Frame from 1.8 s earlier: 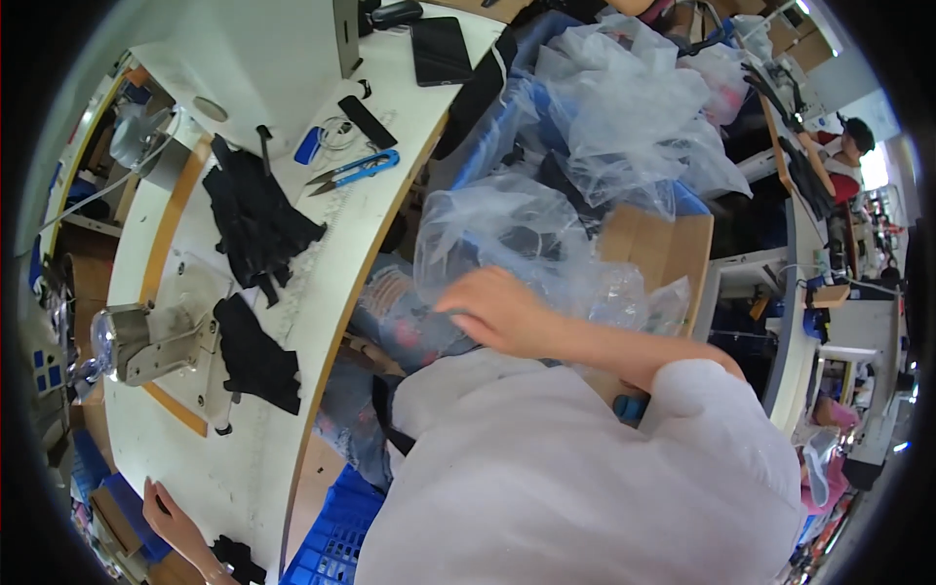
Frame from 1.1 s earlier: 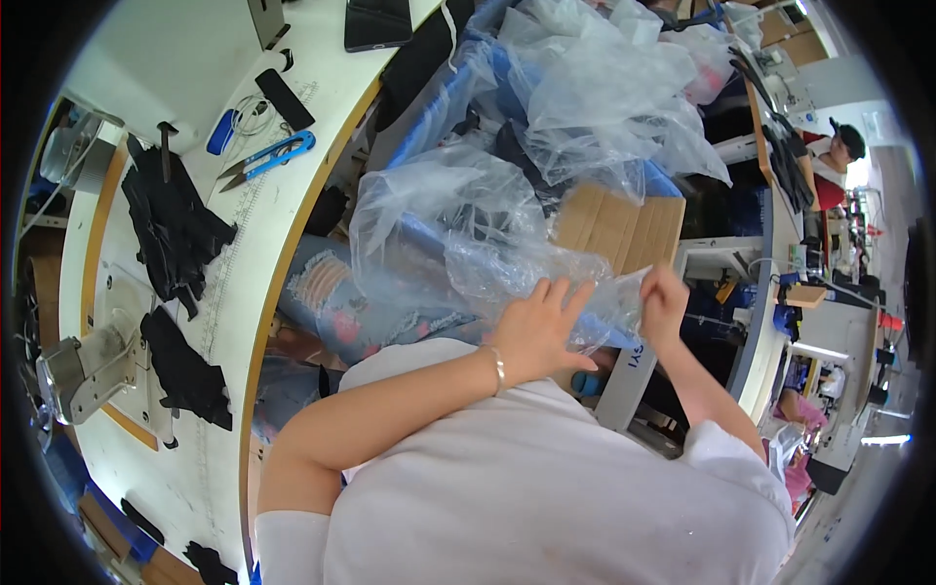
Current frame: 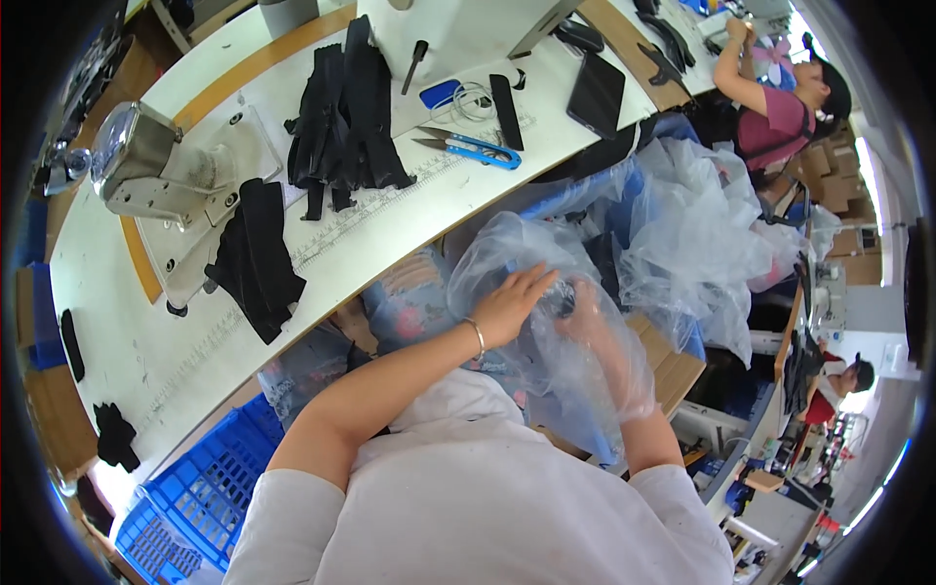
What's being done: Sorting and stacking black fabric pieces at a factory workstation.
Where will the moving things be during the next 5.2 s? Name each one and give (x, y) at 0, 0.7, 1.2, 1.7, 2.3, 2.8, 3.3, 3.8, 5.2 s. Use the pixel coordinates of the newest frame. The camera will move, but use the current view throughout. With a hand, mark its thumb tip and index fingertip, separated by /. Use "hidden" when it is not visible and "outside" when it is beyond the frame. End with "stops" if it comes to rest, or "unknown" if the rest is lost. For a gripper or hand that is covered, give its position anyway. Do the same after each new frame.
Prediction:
clear plastic bag: (544, 314) (567, 334) (559, 302) (478, 306) stops
bundle of black fabric strips: (560, 298) (632, 356) (776, 342) (439, 198) (173, 385) (221, 390) (251, 419) (200, 415) (170, 378)
white elastic band: hidden hidden (789, 369) (458, 199) (185, 396) (239, 421) (250, 460) hidden hidden
left hand: (522, 306)/(552, 270) (528, 286)/(531, 286) (498, 274)/(491, 267) (449, 325)/(385, 236) (212, 426)/(183, 364) (282, 421)/(246, 374) (308, 448)/(267, 395) (224, 453)/(208, 388) (156, 392)/(170, 350)
right hand: (554, 319)/(565, 278) (629, 383)/(656, 328) (802, 377)/(793, 348) (457, 246)/(513, 137) (202, 384)/(180, 357) (254, 412)/(242, 414) (278, 449)/(283, 434) (414, 141)/(415, 137) (173, 356)/(136, 289)

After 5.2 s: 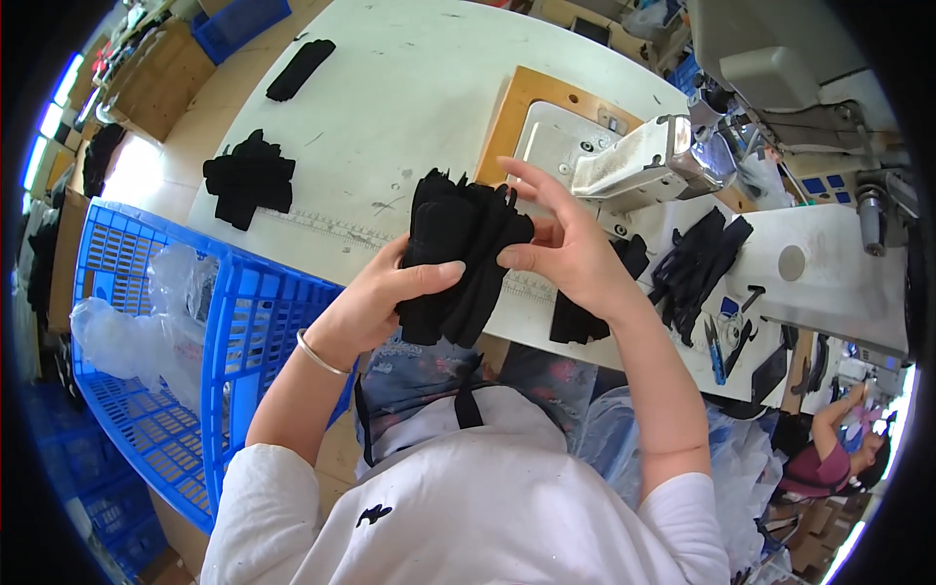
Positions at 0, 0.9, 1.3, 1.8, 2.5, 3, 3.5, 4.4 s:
bundle of black fabric strips: (456, 260) (395, 197) (434, 235) (485, 271) (505, 284) (512, 306) (514, 305) (518, 297)
thick stack of black fabric strips: hidden (458, 233) (479, 244) stops
left hand: (459, 264)/(467, 238) (411, 216)/(393, 186) (477, 263)/(463, 248) (449, 236)/(510, 255) (526, 312)/(520, 272) (511, 300)/(559, 287) (537, 320)/(544, 296) (559, 307)/(551, 287)
right hand: (494, 259)/(509, 170) (481, 215)/(488, 167) (486, 229)/(481, 174) (515, 251)/(523, 197) (561, 277)/(560, 261) (592, 289)/(587, 291) (604, 292)/(613, 290) (670, 326)/(680, 289)

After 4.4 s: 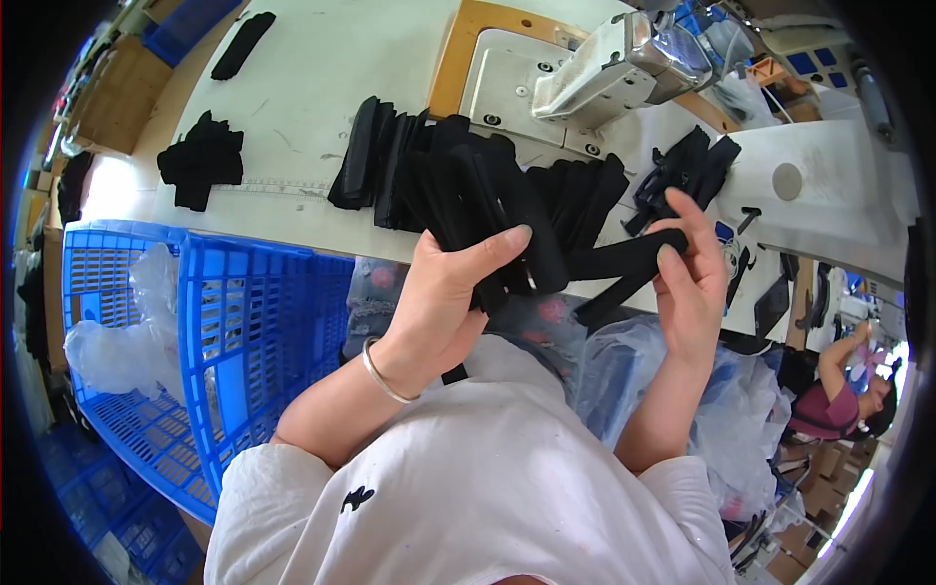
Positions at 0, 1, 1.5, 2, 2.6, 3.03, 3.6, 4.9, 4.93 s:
bundle of black fabric strips: (480, 227) (520, 231) (537, 226) (572, 256) (567, 275) (565, 277) (560, 283) (551, 284) (550, 279)
left hand: (526, 231)/(517, 212) (563, 249)/(585, 224) (556, 262)/(591, 219) (568, 252)/(578, 224) (585, 315)/(586, 281) (563, 251)/(585, 263) (554, 249)/(579, 251) (548, 280)/(593, 292) (547, 275)/(589, 281)
right hand: (660, 249)/(666, 208) (687, 255)/(690, 226) (728, 267)/(737, 229) (665, 334)/(654, 304) (633, 356)/(615, 325) (626, 293)/(604, 228) (615, 297)/(610, 258) (596, 280)/(605, 263) (603, 281)/(611, 267)

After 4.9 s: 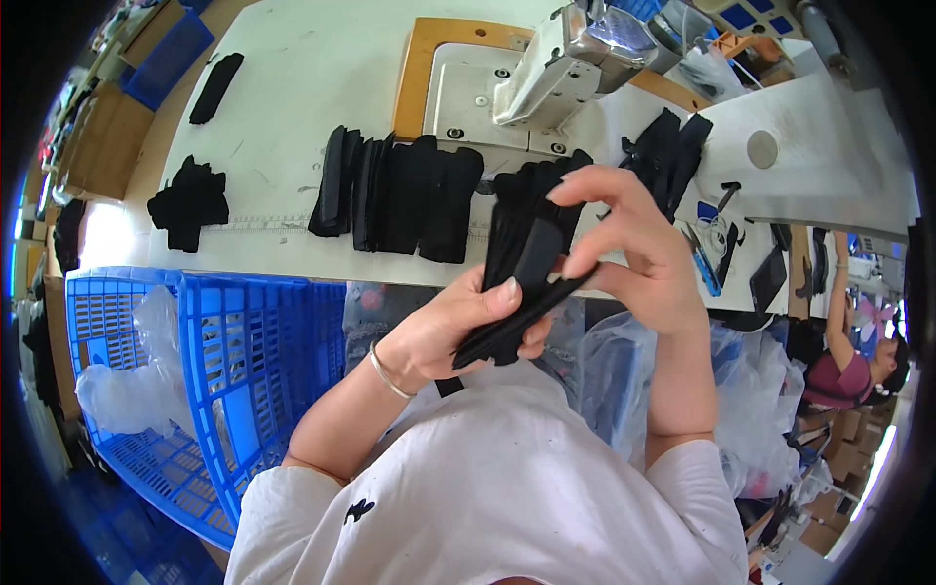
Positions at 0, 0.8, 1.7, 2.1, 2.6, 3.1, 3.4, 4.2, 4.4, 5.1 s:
left hand: (512, 277)/(563, 278) (502, 285)/(565, 293) (549, 297)/(573, 269) (553, 312)/(559, 278) (555, 300)/(550, 272) (551, 308)/(554, 279) (557, 316)/(555, 283) (560, 311)/(550, 281) (555, 304)/(542, 272) (544, 299)/(527, 263)
right hand: (573, 277)/(577, 262) (563, 280)/(565, 262) (577, 253)/(566, 230) (566, 251)/(551, 232) (546, 274)/(550, 219) (560, 276)/(559, 229) (573, 266)/(574, 221) (558, 287)/(567, 270) (561, 281)/(570, 264) (559, 272)/(566, 255)

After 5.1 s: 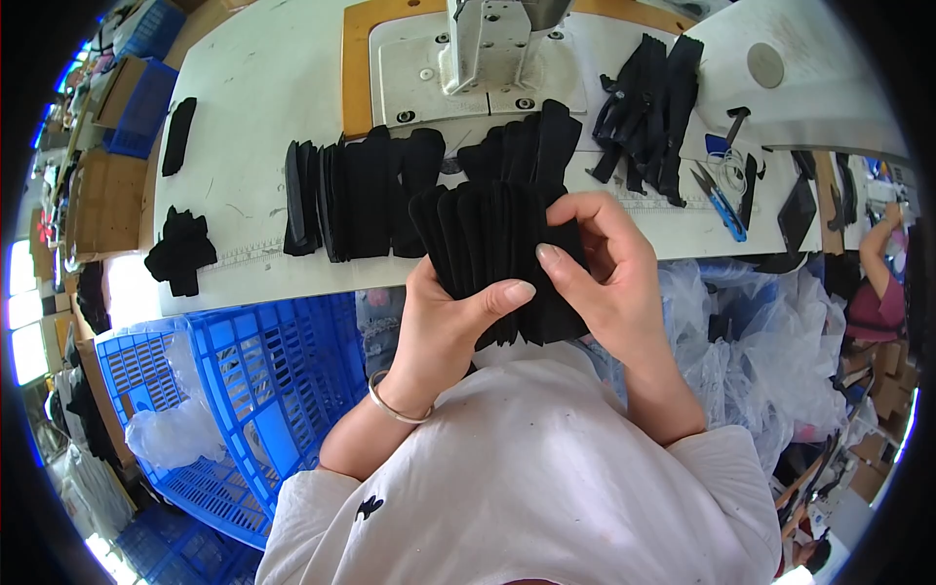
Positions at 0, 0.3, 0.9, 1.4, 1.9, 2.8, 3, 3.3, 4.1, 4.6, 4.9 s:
bundle of black fabric strips: (490, 256) (488, 256) (477, 257) (466, 258) (462, 256) (470, 255) (462, 250) (430, 247) (439, 254) (431, 253) (428, 249)
small stack of black fabric strips: hidden hidden hidden hidden hidden hidden hidden (536, 241) (522, 226) stops
left hand: (528, 285)/(509, 243) (514, 287)/(506, 239) (533, 304)/(502, 255) (528, 307)/(496, 253) (526, 307)/(492, 249) (535, 315)/(482, 228) (519, 298)/(480, 228) (466, 252)/(476, 231) (448, 274)/(469, 232) (458, 262)/(467, 235) (459, 259)/(465, 230)
right hand: (543, 250)/(550, 229) (544, 257)/(546, 237) (516, 267)/(538, 240) (511, 277)/(528, 244) (508, 269)/(523, 246) (502, 273)/(515, 249) (503, 268)/(519, 244) (539, 237)/(542, 220) (472, 282)/(502, 238) (486, 255)/(505, 228) (507, 233)/(520, 211)

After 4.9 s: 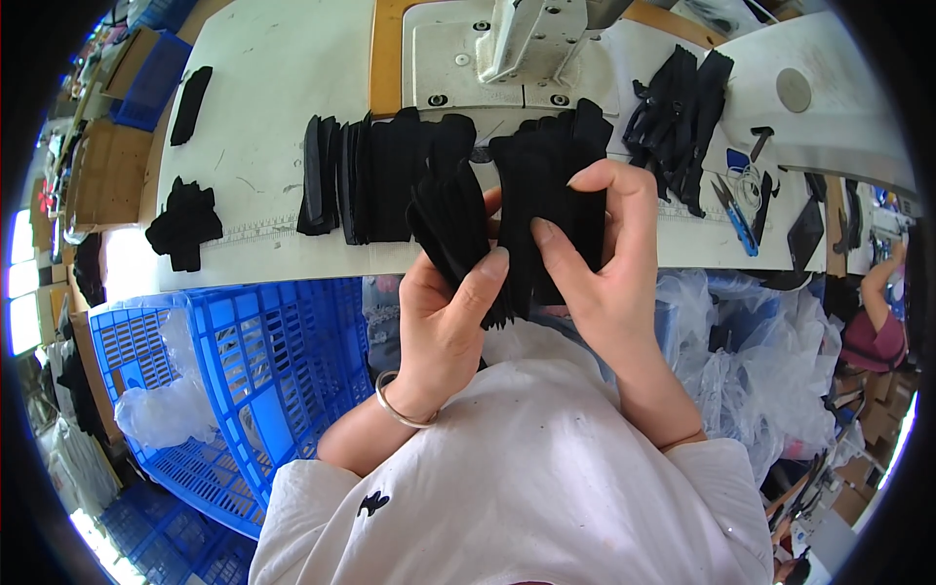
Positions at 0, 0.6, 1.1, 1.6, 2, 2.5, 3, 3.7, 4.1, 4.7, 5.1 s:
bundle of black fabric strips: (456, 237) (475, 248) (477, 248) (472, 245) (482, 245) (475, 241) (326, 225) (249, 246) (268, 215) (271, 206) (260, 243)
small stack of black fabric strips: (553, 222) (548, 214) (554, 236) (556, 237) (553, 243) (545, 251) (403, 100) (290, 81) (178, 93) (176, 115) (176, 115)
left hand: (489, 250)/(495, 220) (513, 276)/(501, 226) (499, 291)/(510, 235) (490, 286)/(509, 229) (506, 285)/(510, 226) (491, 273)/(504, 234) (342, 240)/(344, 188) (253, 248)/(246, 218) (276, 212)/(258, 203) (274, 211)/(266, 205) (270, 230)/(291, 211)
right hand: (540, 227)/(556, 206) (519, 249)/(545, 222) (523, 258)/(535, 223) (538, 244)/(547, 222) (517, 263)/(540, 227) (528, 257)/(537, 224) (400, 161)/(391, 128) (308, 94)/(297, 48) (195, 97)/(182, 67) (180, 113)/(173, 70) (225, 227)/(218, 224)

